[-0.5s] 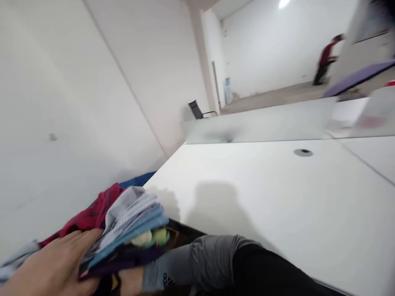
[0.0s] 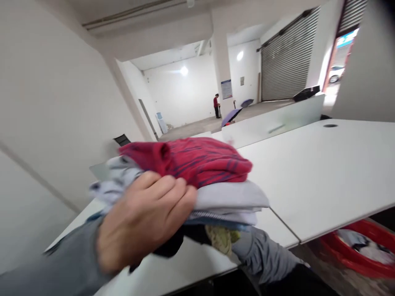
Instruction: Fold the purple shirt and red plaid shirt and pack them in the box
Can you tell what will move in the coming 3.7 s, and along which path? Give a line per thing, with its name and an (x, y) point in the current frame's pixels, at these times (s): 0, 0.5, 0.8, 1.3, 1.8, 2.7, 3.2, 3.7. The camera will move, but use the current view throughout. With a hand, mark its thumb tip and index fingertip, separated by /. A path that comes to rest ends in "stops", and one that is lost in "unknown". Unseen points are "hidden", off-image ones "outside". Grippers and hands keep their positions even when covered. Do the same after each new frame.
stack of folded clothes: (191, 206) (292, 167) (294, 166) (279, 159) stops
red plaid shirt: (191, 161) (316, 147) (316, 147) (316, 147) (309, 140) (186, 200) (180, 214) (168, 211)
left hand: (185, 207)/(198, 192) (227, 215)/(234, 208) (237, 232)/(243, 226) (246, 228)/(248, 220) (246, 225)/(249, 217) (186, 236)/(180, 221) (173, 239)/(177, 226) (119, 223)/(123, 213)

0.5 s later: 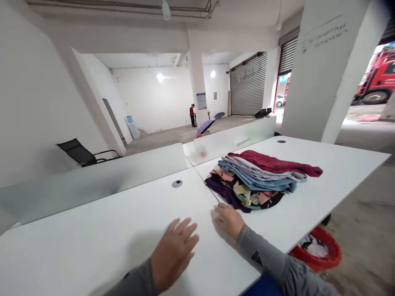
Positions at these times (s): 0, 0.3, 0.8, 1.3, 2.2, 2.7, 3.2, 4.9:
stack of folded clothes: (256, 181) (257, 179) (245, 171) stops
red plaid shirt: (275, 163) (275, 163) (275, 163) (268, 155) (148, 225) (135, 250) (112, 257) (147, 232)
left hand: (193, 246)/(201, 236) (205, 265)/(210, 256) (214, 254)/(217, 245) (214, 252)/(218, 241) (138, 288)/(131, 266) outside/(124, 276) outside (67, 179)/(61, 172)
right hand: (217, 212)/(216, 207) (225, 191)/(221, 181) unknown

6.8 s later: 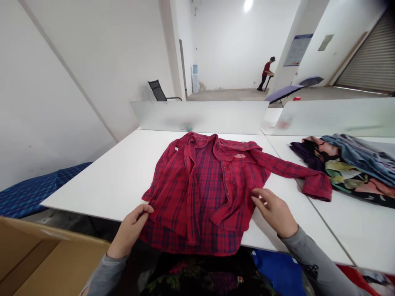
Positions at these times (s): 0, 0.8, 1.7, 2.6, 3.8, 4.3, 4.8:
red plaid shirt: (204, 189) (206, 184) (215, 195) (211, 180) (219, 185) (221, 185) (219, 178)
left hand: (149, 212)/(153, 211) (157, 215)/(157, 211) (160, 194)/(159, 184) (146, 130)/(144, 129) (203, 141)/(204, 137) (213, 168)/(213, 161) (222, 177)/(221, 164)
right hand: (252, 199)/(248, 194) (231, 216)/(235, 185) (250, 212)/(244, 207) unknown

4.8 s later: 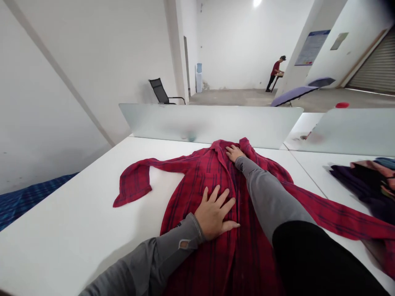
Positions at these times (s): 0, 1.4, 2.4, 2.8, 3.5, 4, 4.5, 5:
red plaid shirt: (231, 218) (229, 258) (229, 227) (229, 228) (231, 224) (229, 221) (224, 223) (234, 248)
left hand: (240, 227)/(236, 199) (177, 209)/(180, 194) (216, 224)/(216, 203) (216, 224)/(216, 203) (215, 221)/(215, 201) (193, 156)/(193, 155) unknown
right hand: (222, 153)/(222, 151) (316, 250)/(305, 229) (265, 169)/(264, 168) (272, 173)/(270, 175) (266, 157)/(268, 156) (268, 159)/(265, 159) (261, 155)/(259, 153) (245, 274)/(229, 263)

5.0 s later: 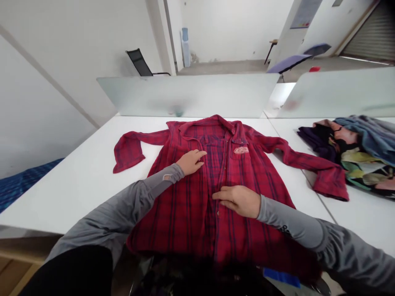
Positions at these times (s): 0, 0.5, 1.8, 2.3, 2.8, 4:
red plaid shirt: (215, 187) (215, 190) (210, 179) (211, 177) (211, 180) (213, 200)
left hand: (203, 163)/(207, 156) (213, 230)/(209, 221) unknown
right hand: (221, 201)/(211, 197) (220, 245)/(226, 244) (209, 129)/(211, 130) (205, 127)/(204, 124) (210, 128)/(208, 125) (240, 290)/outside

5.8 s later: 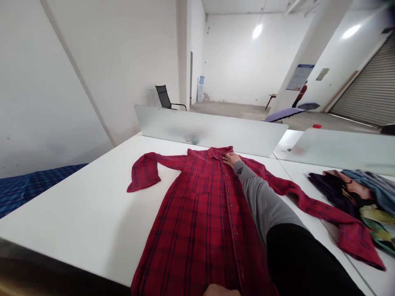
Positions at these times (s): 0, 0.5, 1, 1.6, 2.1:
red plaid shirt: (219, 218) (221, 228) (224, 236) (232, 219) (232, 215)
right hand: (223, 152)/(222, 153) (230, 176)/(229, 177) (233, 216)/(228, 215) outside outside

